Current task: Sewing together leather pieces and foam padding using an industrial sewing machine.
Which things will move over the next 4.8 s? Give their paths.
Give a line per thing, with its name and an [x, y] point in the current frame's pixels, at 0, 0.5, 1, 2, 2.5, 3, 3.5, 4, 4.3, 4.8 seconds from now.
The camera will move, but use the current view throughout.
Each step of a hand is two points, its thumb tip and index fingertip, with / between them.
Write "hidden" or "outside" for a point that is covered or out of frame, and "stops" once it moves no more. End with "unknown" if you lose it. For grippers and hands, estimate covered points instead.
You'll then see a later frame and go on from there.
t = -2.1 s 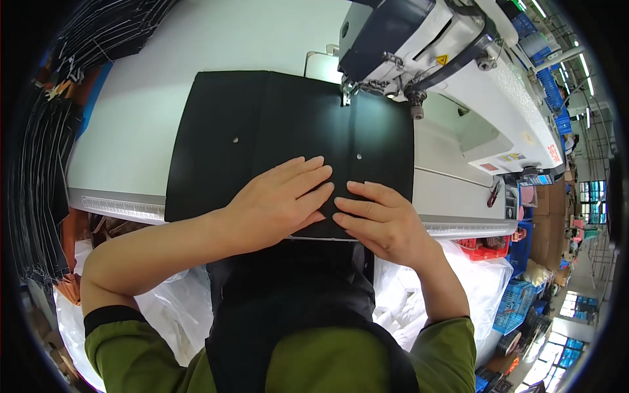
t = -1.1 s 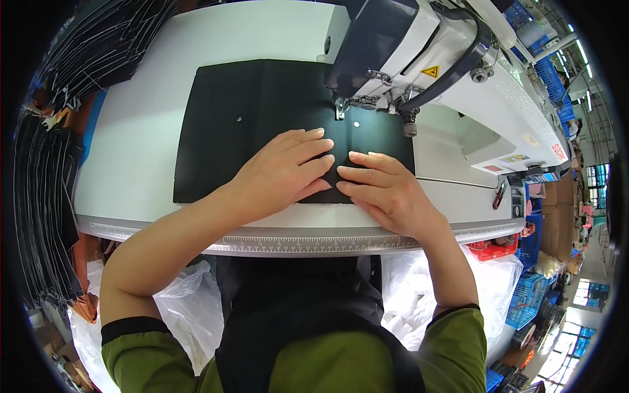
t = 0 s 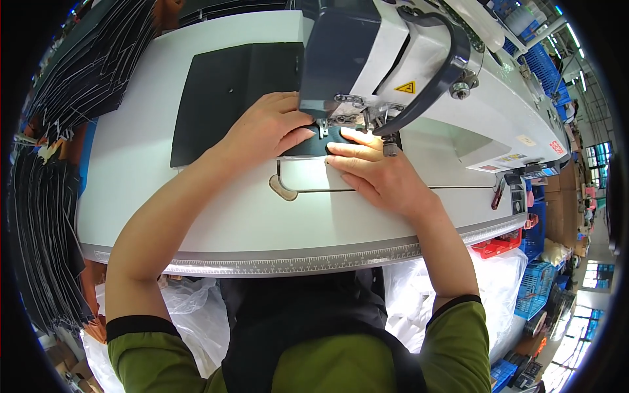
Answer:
black leather panel: [280, 93] [279, 73] [276, 76] [238, 229] [245, 225] [251, 228] [254, 211] [250, 187] [249, 167] [248, 139]
left hand: [304, 135]/[305, 125] [297, 116]/[307, 107] [307, 103]/[309, 94] [300, 173]/[310, 157] [309, 163]/[315, 146] [315, 167]/[316, 149] [311, 203]/[320, 188] [311, 193]/[316, 178] [312, 203]/[318, 185] [316, 214]/[324, 193]
right hand: [347, 174]/[333, 162] [350, 174]/[339, 160] [350, 156]/[345, 143] [283, 285]/[273, 276] [292, 277]/[285, 266] [313, 272]/[305, 263] [318, 263]/[311, 253] [318, 261]/[311, 250] [322, 260]/[314, 250] [322, 256]/[321, 244]

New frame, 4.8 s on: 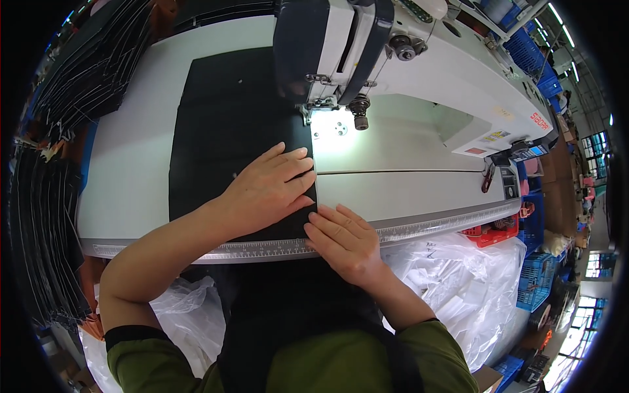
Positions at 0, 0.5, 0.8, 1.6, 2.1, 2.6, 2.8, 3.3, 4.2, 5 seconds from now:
black leather panel: [239, 133] [238, 102] [238, 87] [239, 60] [249, 66] [226, 16] hidden [75, 46] hidden hidden
black leather panel: hidden hidden hidden hidden hidden hidden hidden hidden [141, 209] [159, 197]
left hand: [303, 200]/[310, 179] [296, 185]/[302, 164] [290, 165]/[295, 148] [288, 122]/[289, 104] [257, 73]/[256, 66] outside unknown
right hand: [311, 241]/[309, 228] [311, 219]/[308, 198] [306, 211]/[304, 184] [307, 212]/[306, 185] [330, 220]/[330, 198] [344, 219]/[340, 206] [345, 213]/[340, 201] [346, 208]/[342, 195] [240, 223]/[214, 214] [233, 207]/[216, 197]

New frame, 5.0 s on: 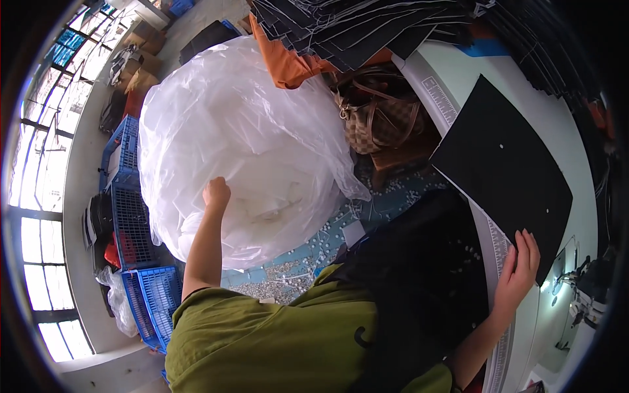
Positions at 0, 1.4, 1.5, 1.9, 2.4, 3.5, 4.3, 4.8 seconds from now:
black leather panel: [513, 177] [532, 181] [532, 179] [534, 157] [528, 150] [506, 189] [510, 314] [519, 319]
long white foam sheet: hidden [467, 265] [475, 258] [465, 191] [469, 179] hidden hidden hidden
left hand: [222, 188]/[221, 184] [464, 172]/[479, 168] [465, 173]/[480, 169] [473, 162]/[491, 160] [475, 147]/[489, 147] [479, 149]/[496, 126] [517, 293]/[538, 284] [526, 297]/[543, 284]
right hand: [513, 251]/[519, 234] [486, 262]/[491, 249] [496, 246]/[500, 231] [493, 175]/[497, 152] [492, 151]/[501, 132] [434, 264]/[436, 232] [536, 308]/[545, 297] [545, 302]/[549, 289]

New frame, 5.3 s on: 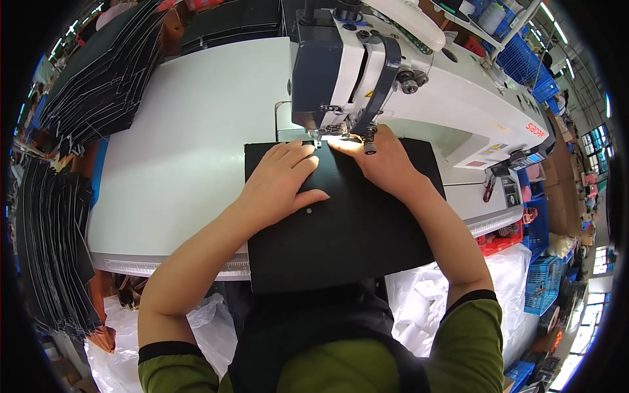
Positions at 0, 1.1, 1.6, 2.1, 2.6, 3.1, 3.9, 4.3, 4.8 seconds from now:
black leather panel: [344, 211] [346, 216] [348, 207] [346, 208] [348, 203] [345, 178] [343, 143] [341, 133] [279, 103]
left hand: [323, 194]/[313, 166] [318, 191]/[311, 165] [314, 271]/[321, 254] [312, 271]/[321, 259] [296, 271]/[310, 256] [290, 243]/[310, 229] [286, 198]/[304, 183] [286, 179]/[304, 161] [285, 146]/[299, 139]
right hand: [348, 149]/[340, 141] [341, 197]/[339, 185] [336, 243]/[325, 229] [333, 247]/[322, 233] [342, 259]/[327, 247] [344, 234]/[326, 221] [346, 196]/[333, 188] [343, 175]/[334, 168] [344, 154]/[328, 146]

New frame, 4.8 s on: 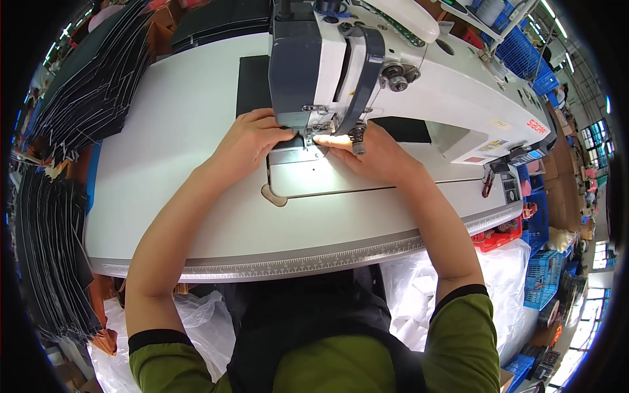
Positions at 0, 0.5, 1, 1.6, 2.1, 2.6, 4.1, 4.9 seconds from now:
black leather panel: [267, 100] [260, 93] [313, 153] [276, 221] [283, 217] [282, 214] [275, 208] [289, 204]
left hand: [275, 144]/[289, 136] [277, 129]/[286, 124] [272, 159]/[272, 154] [268, 226]/[266, 202] [306, 206]/[307, 161] [307, 201]/[303, 159] [253, 206]/[274, 174] [248, 275]/[262, 255]
right hand: [337, 150]/[320, 143] [336, 150]/[319, 144] [364, 128]/[371, 121] [344, 158]/[355, 149] [345, 153]/[354, 145] [349, 144]/[358, 143] [370, 282]/[381, 265] [410, 307]/[410, 301]

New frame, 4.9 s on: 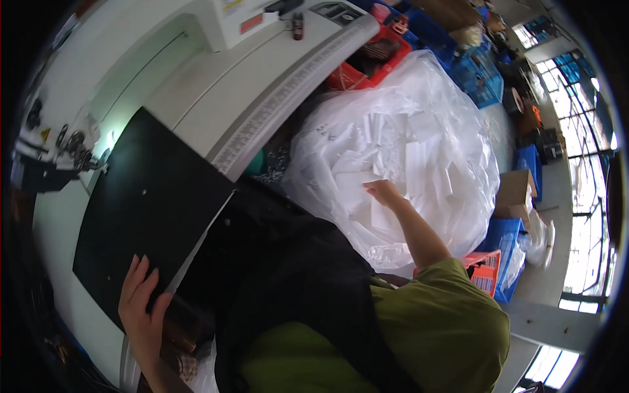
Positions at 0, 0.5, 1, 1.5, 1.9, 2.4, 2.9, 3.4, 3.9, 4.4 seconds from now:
black leather panel: [143, 218] [128, 241] [112, 252] [113, 252] [114, 254] [128, 243] [145, 196] [134, 219] [115, 273] [128, 242]
white foam pad: [356, 192] [293, 285] [212, 282] [192, 254] hidden hidden hidden hidden hidden hidden
white foam pad with hole: hidden hidden hidden hidden hidden hidden hidden outside [158, 314] [261, 209]
left hand: [166, 296]/[158, 273] [164, 276]/[161, 272] [168, 279]/[164, 277] [164, 280]/[158, 279] [163, 279]/[157, 279] [163, 286]/[152, 279] [237, 371]/[224, 370] outside [173, 330]/[137, 311] [176, 253]/[171, 234]
right hand: [369, 191]/[366, 186] [341, 260]/[327, 259] [227, 271]/[203, 263] [155, 213]/[142, 202] [160, 217]/[144, 203] [232, 192]/[217, 174] [224, 167]/[218, 152] [219, 194]/[211, 184] [215, 328]/[203, 350] [292, 227]/[281, 215]

